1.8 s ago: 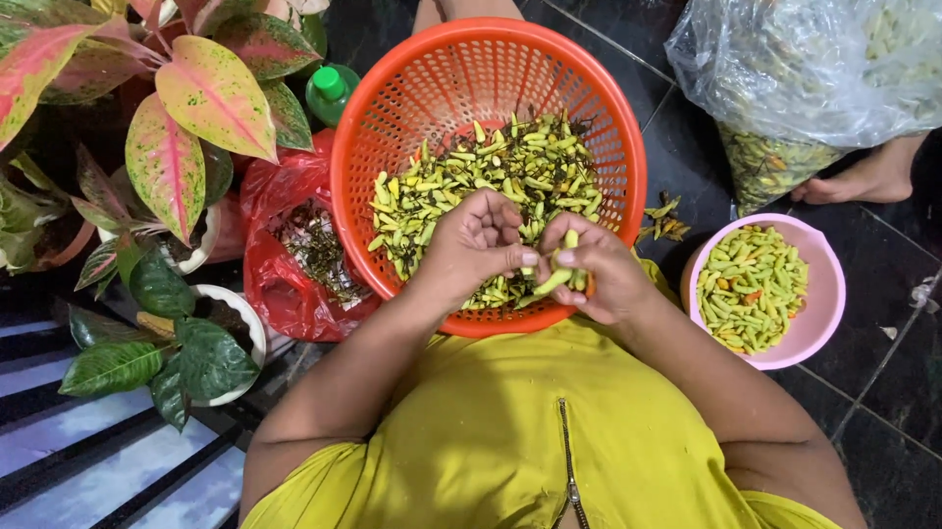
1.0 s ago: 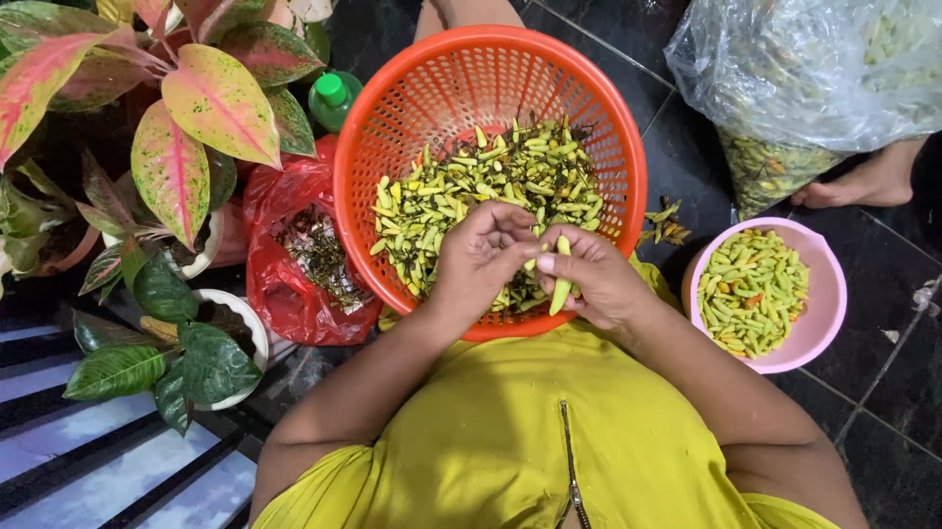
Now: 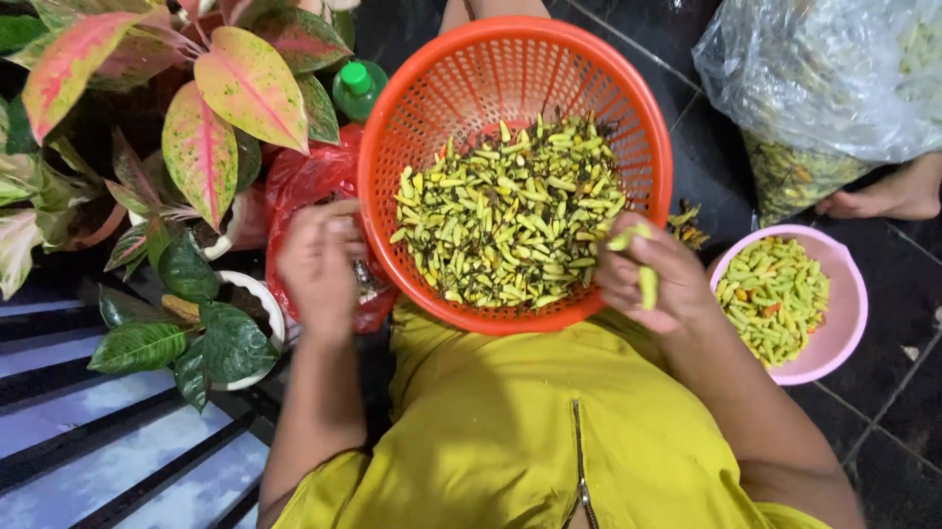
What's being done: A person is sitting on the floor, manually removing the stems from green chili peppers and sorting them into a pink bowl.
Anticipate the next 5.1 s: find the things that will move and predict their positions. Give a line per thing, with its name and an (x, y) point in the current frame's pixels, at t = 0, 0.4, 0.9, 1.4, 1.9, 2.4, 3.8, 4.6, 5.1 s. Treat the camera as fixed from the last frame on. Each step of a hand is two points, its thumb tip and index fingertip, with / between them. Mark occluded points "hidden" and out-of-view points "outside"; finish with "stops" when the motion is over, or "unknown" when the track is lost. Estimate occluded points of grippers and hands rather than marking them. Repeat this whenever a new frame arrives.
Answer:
handful of green chilies: (637, 264) (867, 292) hidden hidden hidden hidden hidden hidden hidden
handful of green chilies: hidden hidden hidden (450, 166) (481, 215) (523, 223) (568, 233) (542, 237) (598, 239)
left hand: (334, 215)/(354, 204) (359, 222)/(356, 206) (410, 189)/(411, 176) (448, 193)/(451, 150) (494, 195)/(498, 181) (475, 181)/(524, 166) (514, 205)/(538, 201) (509, 206)/(540, 184) (565, 240)/(548, 191)
right hand: (634, 237)/(619, 235) (900, 269)/(884, 270) (810, 314)/(810, 290) (835, 319)/(823, 296) (803, 256)/(813, 246) (538, 239)/(558, 225) (627, 211)/(613, 202) (550, 243)/(548, 235) (604, 238)/(592, 229)

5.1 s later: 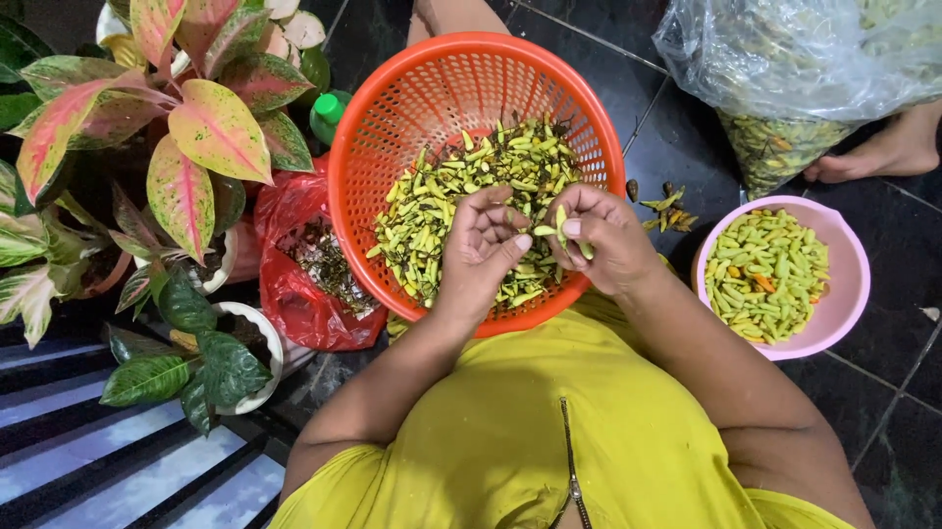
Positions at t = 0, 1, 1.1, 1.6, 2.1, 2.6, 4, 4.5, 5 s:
orange plastic colander basket: (477, 184) (477, 184) (477, 184) (477, 184) (477, 184) (477, 184) (506, 201) (504, 195) (496, 198)
handful of green chilies: (562, 231) (570, 227) (565, 219) (545, 227) (788, 209) hidden hidden hidden hidden
left hand: (530, 236)/(508, 190) (519, 227)/(537, 230) (525, 235)/(534, 227) (531, 242)/(528, 234) (329, 250)/(337, 227) (324, 272)/(323, 264) (502, 307)/(558, 272) (480, 194)/(519, 142) (485, 202)/(495, 201)
right hand: (567, 229)/(557, 222) (574, 226)/(568, 216) (569, 219)/(570, 207) (543, 233)/(553, 226) (810, 225)/(805, 197) (810, 282)/(819, 273) (617, 267)/(630, 201) (623, 257)/(630, 200) (608, 228)/(660, 145)

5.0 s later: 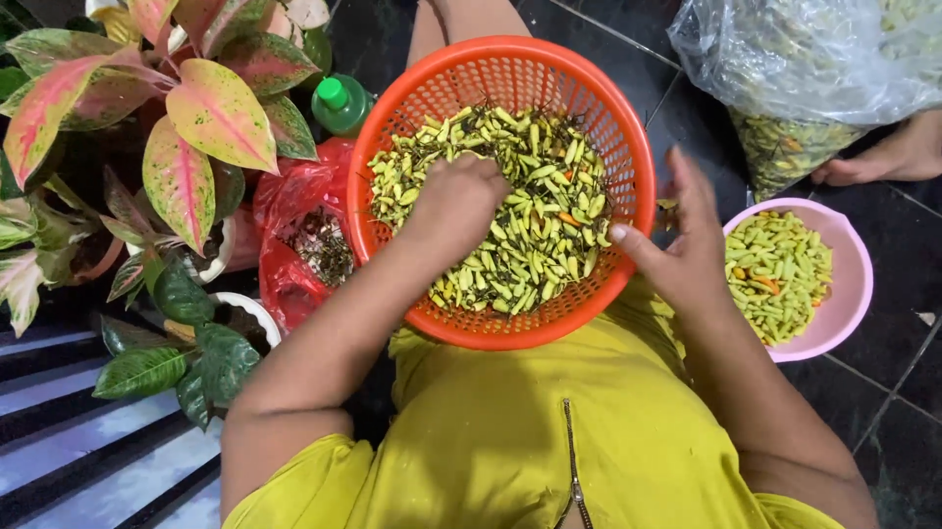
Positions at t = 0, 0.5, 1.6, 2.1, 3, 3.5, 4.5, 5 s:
handful of green chilies: hidden (528, 226) (609, 224) hidden hidden (601, 232) (543, 226) (604, 210)
left hand: (489, 197)/(500, 196) (531, 234)/(523, 221) (498, 202)/(495, 196) (499, 222)/(506, 221) (530, 239)/(524, 243) (447, 165)/(447, 158) (519, 233)/(523, 227) (449, 210)/(452, 214)
right hand: (614, 232)/(673, 151) (543, 230)/(541, 214) (606, 202)/(593, 190) (543, 229)/(534, 209) (546, 240)/(551, 232) (601, 214)/(584, 207) (553, 226)/(558, 227) (617, 191)/(604, 181)

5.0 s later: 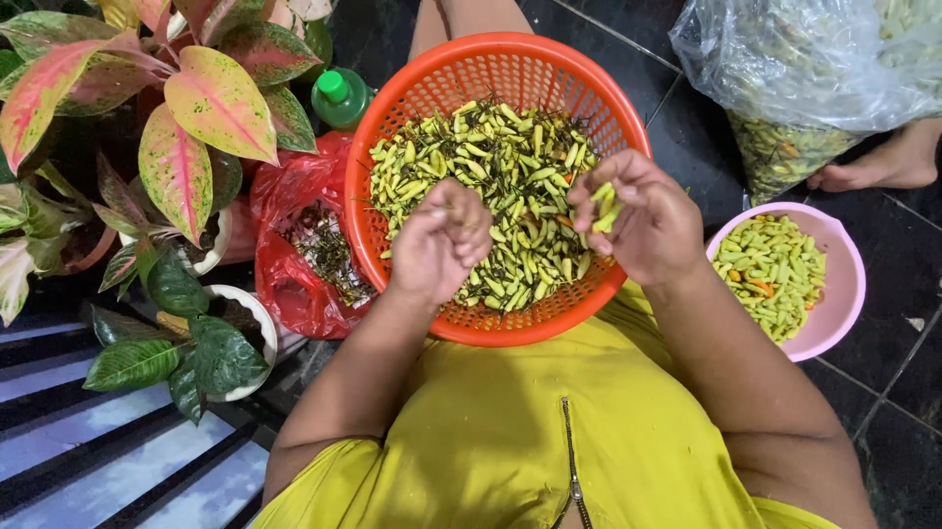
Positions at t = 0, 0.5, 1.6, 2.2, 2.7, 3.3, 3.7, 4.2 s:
handful of green chilies: (605, 207) hidden (567, 224) (540, 224) (541, 224) (542, 234) (572, 220) (586, 211)
left hand: (450, 207)/(453, 210) (406, 219)/(411, 237) (471, 227)/(481, 211) (502, 225)/(510, 229) (505, 229)/(514, 218) (502, 235)/(504, 229) (482, 220)/(489, 215) (505, 235)/(512, 223)
right hand: (618, 188)/(605, 177) (527, 203)/(516, 203) (569, 196)/(546, 187) (528, 231)/(526, 215) (529, 231)/(532, 218) (540, 217)/(541, 226) (587, 194)/(563, 191) (606, 175)/(583, 172)

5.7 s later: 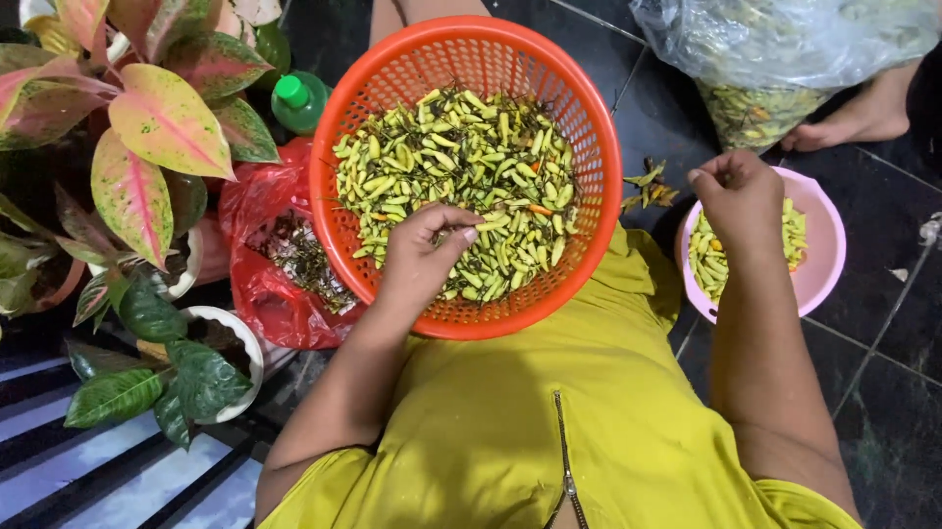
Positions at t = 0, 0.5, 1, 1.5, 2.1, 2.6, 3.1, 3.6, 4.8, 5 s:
handful of green chilies: (490, 223) (542, 266) (586, 260) (592, 250) (549, 244) (568, 239) (548, 244) (545, 252) (562, 248) (567, 247)
left hand: (470, 236)/(475, 222) (516, 267)/(527, 266) (491, 229)/(496, 226) (492, 233)/(480, 214) (504, 235)/(508, 243) (483, 237)/(481, 229) (512, 241)/(507, 231) (519, 242)/(513, 219) (271, 230)/(247, 207) (372, 204)/(367, 187)
right hand: (701, 176)/(705, 179) (568, 256)/(555, 286) (590, 223)/(561, 261) (607, 224)/(564, 226) (526, 243)/(514, 209) (569, 202)/(552, 205) (531, 232)/(531, 223) (527, 238)/(526, 240) (554, 233)/(546, 230) (566, 241)/(549, 227)

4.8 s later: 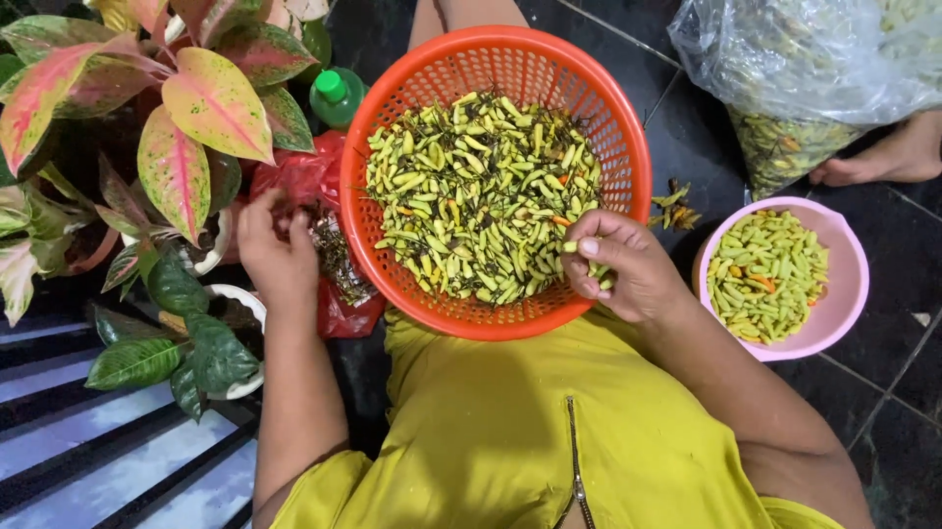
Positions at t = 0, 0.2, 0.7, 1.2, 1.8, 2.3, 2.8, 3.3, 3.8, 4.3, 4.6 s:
handful of green chilies: (590, 262) (595, 260) (585, 266) (573, 264) (574, 260) (578, 257) (598, 255) (602, 254) (578, 257) (554, 243) (551, 247)
few green and yellowish chilies: hidden hidden hidden hidden hidden hidden hidden (428, 224) (480, 244) (505, 257) (501, 254)
left hand: (303, 219)/(283, 194) (406, 202)/(403, 185) (415, 212)/(415, 194) (506, 248)/(514, 227) (528, 266)/(530, 263) (521, 272)/(524, 268) (316, 225)/(310, 194) (426, 235)/(420, 221) (471, 219)/(491, 207) (512, 228)/(512, 229) (501, 221)/(507, 212)
right hand: (584, 245)/(576, 242) (595, 254)/(579, 239) (577, 239)/(576, 243) (551, 256)/(544, 243) (555, 253)/(558, 241) (572, 236)/(575, 232) (599, 218)/(595, 224) (608, 220)/(603, 223) (575, 223)/(564, 217) (528, 236)/(530, 220) (526, 242)/(530, 232)

